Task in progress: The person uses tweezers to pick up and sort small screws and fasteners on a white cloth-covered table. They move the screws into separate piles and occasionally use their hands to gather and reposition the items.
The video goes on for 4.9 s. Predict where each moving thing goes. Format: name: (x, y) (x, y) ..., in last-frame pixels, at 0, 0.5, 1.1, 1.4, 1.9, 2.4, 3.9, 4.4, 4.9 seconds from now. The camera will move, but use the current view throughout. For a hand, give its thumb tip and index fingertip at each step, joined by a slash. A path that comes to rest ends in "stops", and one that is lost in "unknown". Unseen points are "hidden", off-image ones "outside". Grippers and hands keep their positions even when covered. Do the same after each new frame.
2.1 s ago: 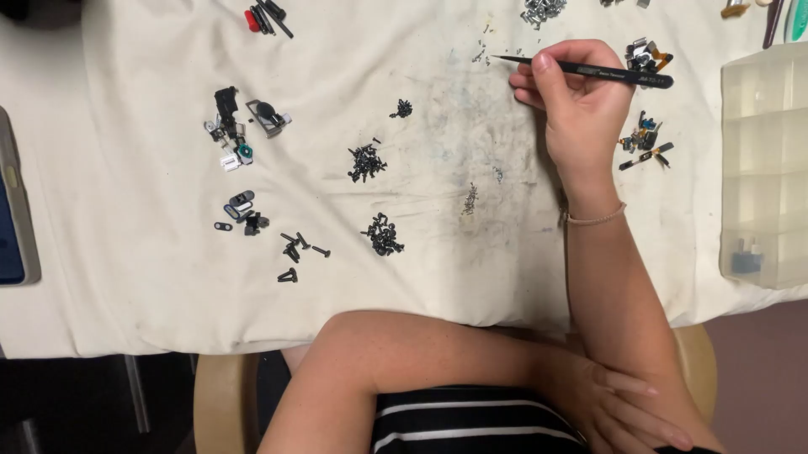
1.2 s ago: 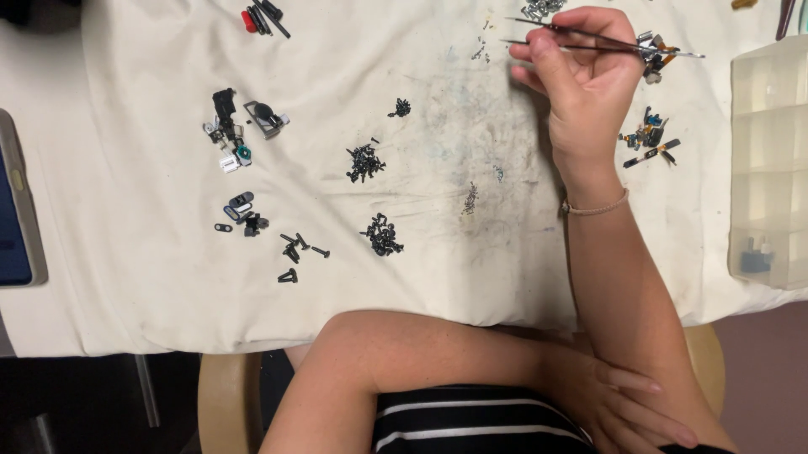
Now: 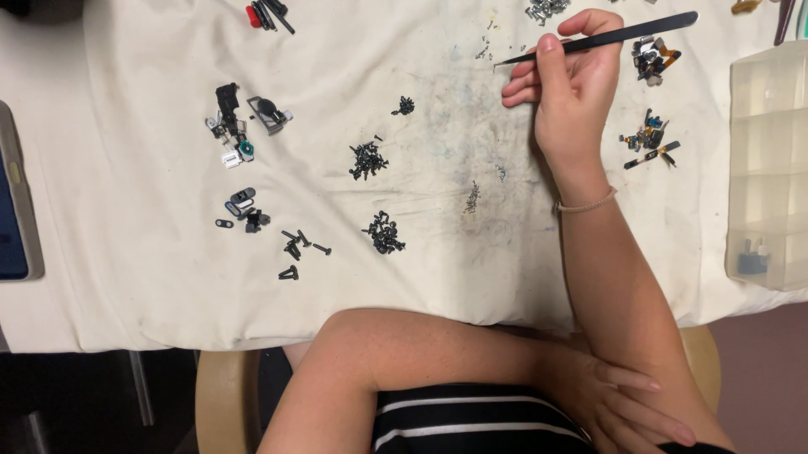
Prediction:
black tweezers: (596, 40) (527, 102) (588, 54) (593, 43) (583, 37) (553, 87) (585, 44) (583, 46) (585, 66)
right hand: (551, 35)/(565, 34) (491, 135)/(501, 129) (533, 64)/(545, 66) (545, 35)/(548, 38) (536, 34)/(540, 38) (506, 117)/(512, 120) (536, 36)/(544, 43) (533, 38)/(539, 47) (524, 81)/(537, 87)

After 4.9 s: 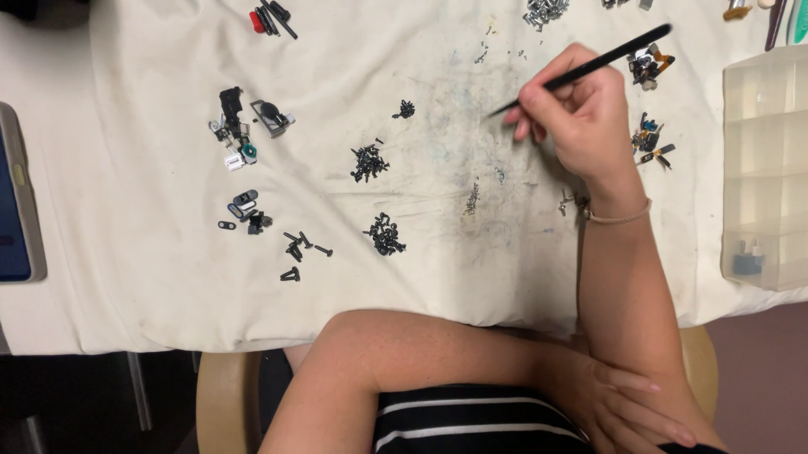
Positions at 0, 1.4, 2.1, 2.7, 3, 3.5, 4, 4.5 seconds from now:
black tweezers: (579, 72) (577, 35) (568, 33) (582, 23) (571, 2) outside (618, 16) (605, 180)
left hand: (619, 452)/(661, 453) (619, 452)/(657, 446) (620, 441)/(659, 443) (619, 440)/(656, 442) (618, 431)/(656, 437) (631, 429)/(656, 436) (622, 442)/(663, 443) outside
right hand: (521, 86)/(533, 92) (531, 25)/(541, 37) (526, 28)/(545, 34) (540, 6)/(535, 10) outside outside (564, 4)/(547, 18) (560, 170)/(543, 176)

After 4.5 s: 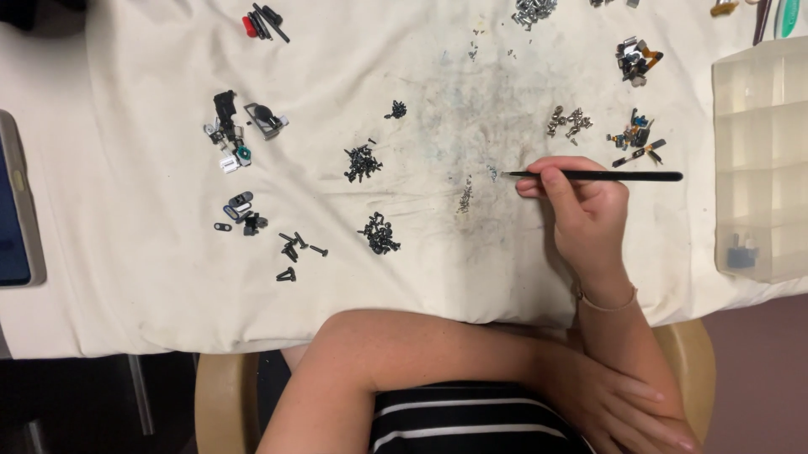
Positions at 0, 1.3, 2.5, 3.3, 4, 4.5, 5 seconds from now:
black tweezers: (593, 175) (677, 80) (690, 73) (626, 19) (544, 121) (529, 133) (615, 36)
left hand: (623, 451)/outside (469, 224)/(459, 170) (477, 247)/(481, 179) (639, 437)/(663, 443) (648, 439)/(664, 443) (654, 443)/(672, 446) (641, 440)/(673, 441)
right hand: (549, 166)/(533, 173) (648, 53)/(639, 39) (653, 45)/(644, 30) (586, 12)/(574, 19) (505, 145)/(488, 112) (496, 160)/(476, 138) (574, 30)/(579, 35)

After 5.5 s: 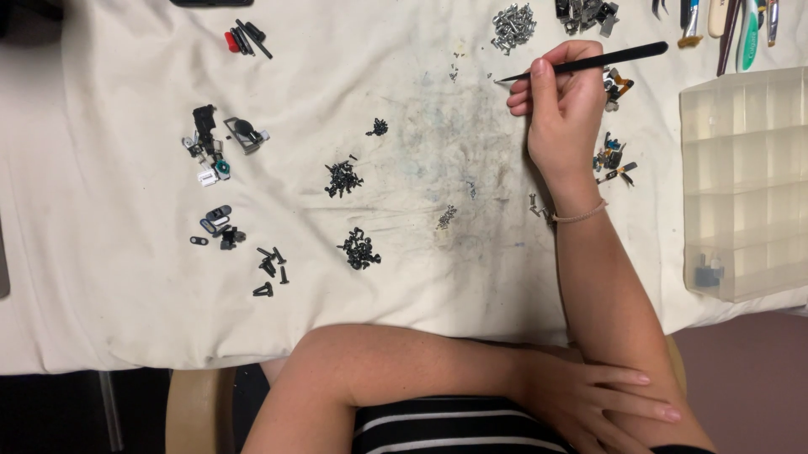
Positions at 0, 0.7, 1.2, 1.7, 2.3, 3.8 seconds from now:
black tweezers: (582, 64) (503, 149) (543, 114) (579, 62) stops
right hand: (543, 58)/(547, 63) (471, 173)/(474, 169) (500, 128)/(509, 122) (544, 54)/(549, 63) (551, 56)/(557, 62) (542, 56)/(550, 62)

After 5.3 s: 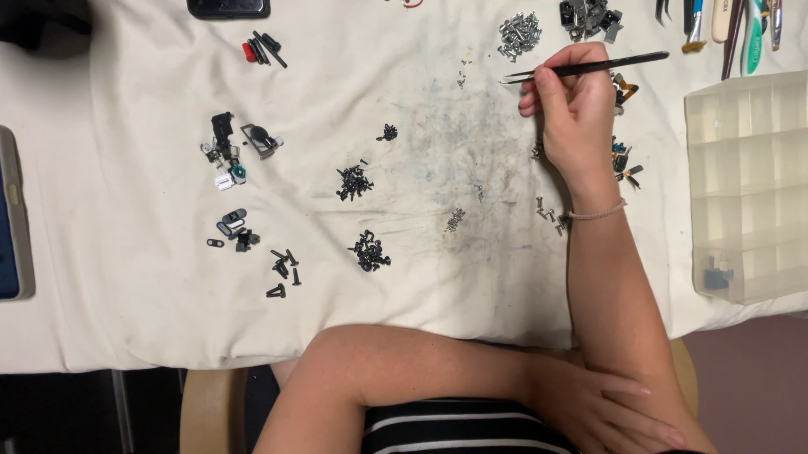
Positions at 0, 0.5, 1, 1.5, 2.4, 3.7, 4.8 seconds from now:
black tweezers: (586, 67) (590, 67) (508, 159) (546, 109) (544, 56) (510, 122) (542, 57)
left hand: outside (615, 453)/outside outside (616, 452)/(664, 453) (614, 449)/(662, 447) (613, 447)/(659, 449) (608, 423)/(628, 429)
right hand: (544, 68)/(552, 65) (547, 66)/(556, 71) (476, 184)/(481, 188) (503, 122)/(509, 120) (508, 56)/(504, 61) (481, 148)/(484, 153) (506, 54)/(522, 58)

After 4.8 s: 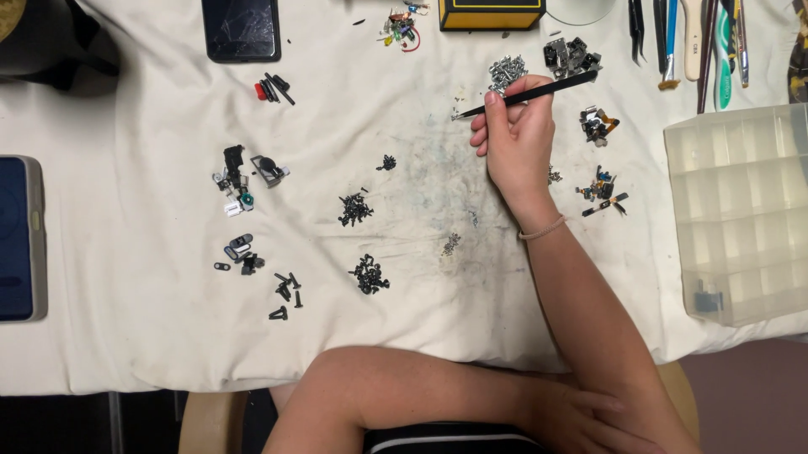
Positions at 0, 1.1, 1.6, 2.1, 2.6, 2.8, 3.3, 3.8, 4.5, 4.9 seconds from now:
black tweezers: (526, 96) (527, 95) (529, 95) (529, 95) (528, 93) (528, 94) (492, 158) (492, 163) (556, 85) (558, 86)
left hand: (606, 449)/outside (605, 453)/outside outside outside (609, 451)/outside outside outside stops
right hand: (493, 92)/(508, 96) (491, 93)/(506, 98) (496, 91)/(509, 96) (498, 91)/(513, 96) (494, 91)/(508, 95) (496, 91)/(511, 92) (468, 181)/(479, 176) (467, 189)/(474, 182) (521, 76)/(517, 83) (524, 78)/(518, 86)

